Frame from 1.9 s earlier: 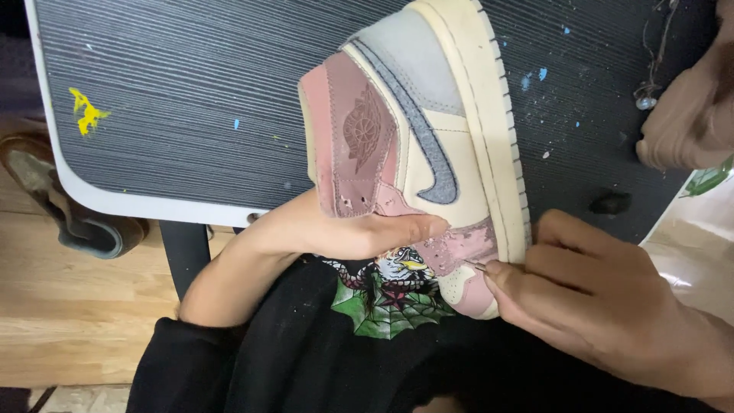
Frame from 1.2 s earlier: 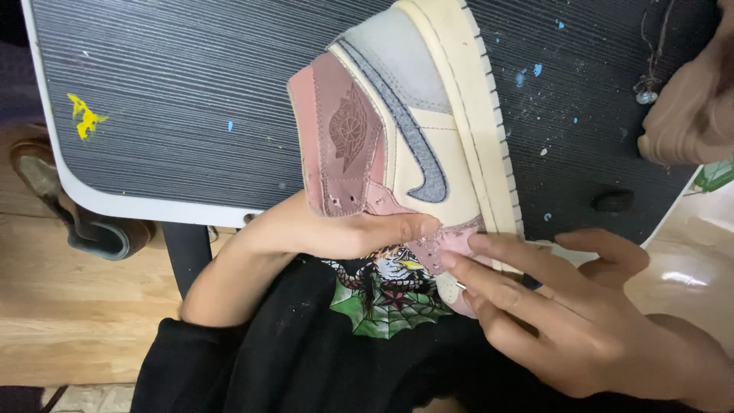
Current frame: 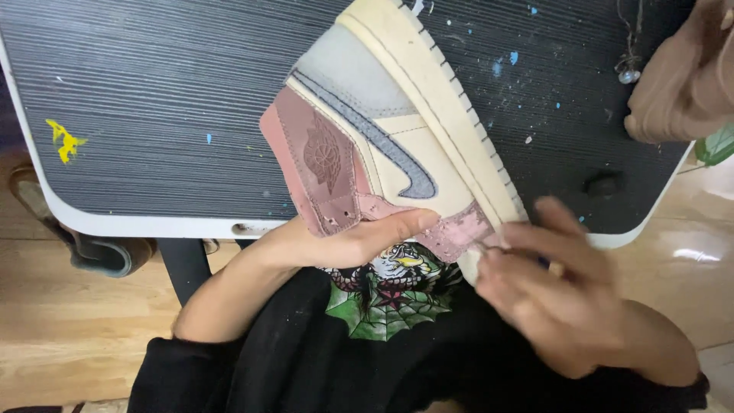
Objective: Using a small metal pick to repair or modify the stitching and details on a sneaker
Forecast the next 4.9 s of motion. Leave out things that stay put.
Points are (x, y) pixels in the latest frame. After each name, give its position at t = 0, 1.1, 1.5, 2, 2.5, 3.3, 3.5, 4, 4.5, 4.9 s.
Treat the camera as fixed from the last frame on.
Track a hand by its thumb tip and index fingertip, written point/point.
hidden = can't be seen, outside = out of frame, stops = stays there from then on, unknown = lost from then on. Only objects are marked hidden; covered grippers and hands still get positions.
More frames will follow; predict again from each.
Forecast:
small metal pick: (493, 252) (497, 257) (495, 261) (500, 265) (501, 258) (504, 256) (509, 254) (491, 260) (511, 254) (506, 254)
left hand: (415, 224)/(434, 211) (427, 225)/(447, 203) (433, 219)/(458, 195) (435, 216)/(469, 187) (431, 223)/(450, 199) (428, 216)/(442, 206) (431, 220)/(458, 186) (431, 214)/(462, 180) (425, 222)/(449, 200) (432, 220)/(460, 189)
right hand: (484, 278)/(492, 279) (487, 250)/(522, 247) (481, 271)/(503, 287) (493, 296)/(513, 280) (494, 272)/(508, 275) (493, 281)/(503, 265) (487, 269)/(502, 264) (486, 266)/(505, 254) (491, 268)/(496, 273) (490, 266)/(504, 279)

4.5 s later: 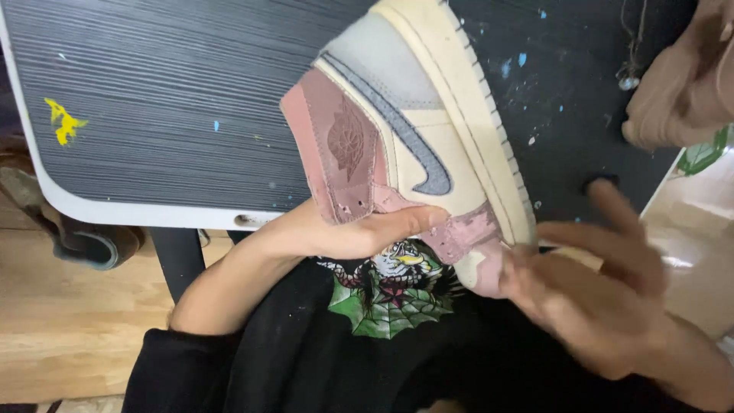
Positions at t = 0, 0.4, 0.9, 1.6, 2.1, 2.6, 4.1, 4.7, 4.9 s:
small metal pick: (514, 255) (510, 254) (510, 255) (498, 253) (484, 257) (474, 256) (482, 251) (501, 252) (507, 243)
left hand: (431, 221)/(452, 200) (440, 219)/(465, 190) (441, 218)/(471, 184) (441, 215)/(472, 180) (441, 217)/(470, 183) (441, 219)/(468, 187) (442, 217)/(471, 184) stops
right hand: (494, 268)/(499, 273) (494, 266)/(508, 278) (499, 276)/(493, 285) (490, 263)/(492, 269) (486, 250)/(496, 276) (518, 254)/(516, 254) (497, 249)/(495, 267) (507, 245)/(500, 260) (486, 263)/(507, 269)

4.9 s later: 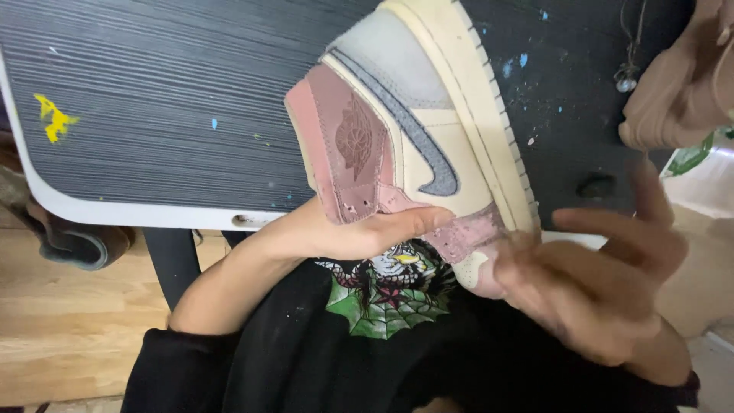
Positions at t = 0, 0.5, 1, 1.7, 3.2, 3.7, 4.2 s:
small metal pick: (512, 242) (502, 242) (487, 245) (503, 241) (496, 251) (498, 246) (483, 246)
left hand: (448, 217)/(477, 181) (448, 215)/(477, 178) (449, 216)/(479, 179) (450, 216)/(478, 179) (435, 223)/(461, 202) (450, 219)/(477, 190) (432, 217)/(457, 206)
right hand: (489, 262)/(512, 268) (497, 241)/(514, 263) (488, 272)/(527, 280) (493, 248)/(518, 263) (481, 255)/(497, 262) (490, 248)/(512, 255) (484, 262)/(526, 283)

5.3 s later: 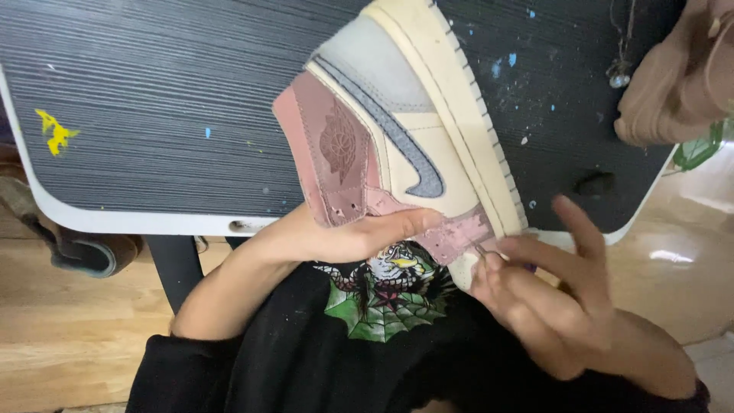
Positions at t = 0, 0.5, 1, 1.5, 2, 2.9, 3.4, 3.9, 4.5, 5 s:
small metal pick: (484, 256) (496, 247) (509, 253) (503, 246) (502, 249) (509, 240) (511, 244) (511, 245) (506, 238) (506, 241)
left hand: (432, 217)/(456, 196) (431, 217)/(453, 201) (442, 217)/(469, 183) (437, 219)/(463, 184) (430, 218)/(451, 203) (434, 217)/(459, 193) (439, 217)/(467, 177) (438, 220)/(465, 184) (436, 218)/(462, 185) (442, 214)/(470, 170)
right hand: (496, 251)/(507, 287) (491, 274)/(550, 292) (500, 259)/(536, 276) (489, 254)/(529, 269) (487, 258)/(518, 264) (502, 253)/(530, 263) (493, 261)/(522, 264) (526, 264)/(520, 276) (496, 241)/(519, 262) (486, 251)/(527, 268)

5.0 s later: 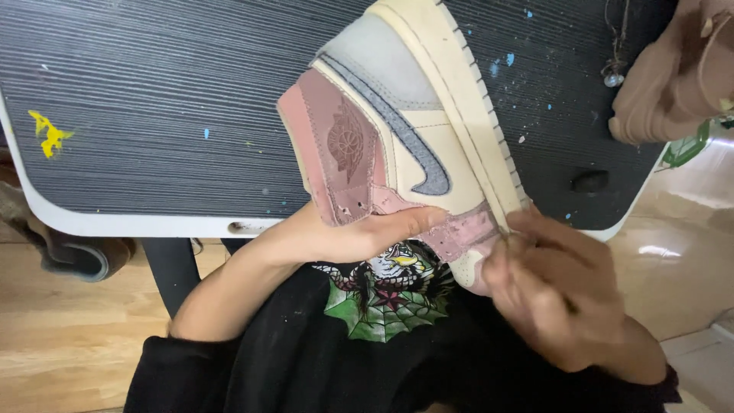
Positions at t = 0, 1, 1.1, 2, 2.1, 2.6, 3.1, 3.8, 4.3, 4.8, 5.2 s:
small metal pick: (505, 240) (506, 236) (504, 235) (500, 234) (499, 238) (503, 242) (507, 236) (488, 244) stops
left hand: (444, 214)/(471, 171) (433, 217)/(453, 198) (429, 217)/(449, 202) (439, 217)/(464, 179) (441, 214)/(469, 173) (444, 213)/(469, 175) (436, 218)/(451, 195) (436, 219)/(453, 192) (442, 216)/(464, 181) (435, 218)/(452, 194) (443, 214)/(467, 181)
right hand: (486, 250)/(526, 267) (491, 235)/(523, 259) (494, 241)/(522, 262) (495, 238)/(518, 261) (488, 244)/(510, 253) (502, 257)/(521, 272) (503, 257)/(506, 286) (489, 246)/(502, 263) (489, 250)/(491, 266) (479, 257)/(496, 243) (493, 271)/(488, 255)

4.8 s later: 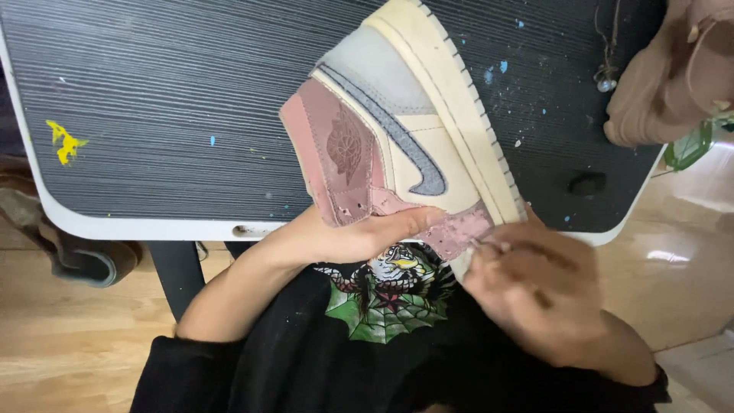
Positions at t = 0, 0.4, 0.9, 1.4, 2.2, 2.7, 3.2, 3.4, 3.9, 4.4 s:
pink, cream and grey high-top sneaker: (405, 142) (404, 144) (405, 145) (403, 141) (403, 143) (402, 143) (404, 146) (402, 145) (403, 144) (424, 152)
small metal pick: (482, 245) (481, 245) (489, 250) (498, 243) (494, 241) (487, 243) (479, 249) (486, 241) (513, 244) (533, 253)
left hand: (433, 219)/(450, 196) (440, 214)/(463, 183) (440, 215)/(465, 182) (438, 215)/(462, 179) (437, 218)/(454, 186) (437, 217)/(460, 182) (434, 220)/(449, 199) (430, 221)/(447, 201) (437, 221)/(459, 177) (416, 262)/(427, 244)
right hand: (477, 257)/(493, 244) (491, 270)/(486, 255) (478, 255)/(504, 256) (491, 256)/(506, 263) (497, 249)/(507, 267) (498, 256)/(501, 255) (472, 271)/(486, 263) (500, 264)/(509, 232) (500, 251)/(520, 262) (544, 251)/(546, 240)

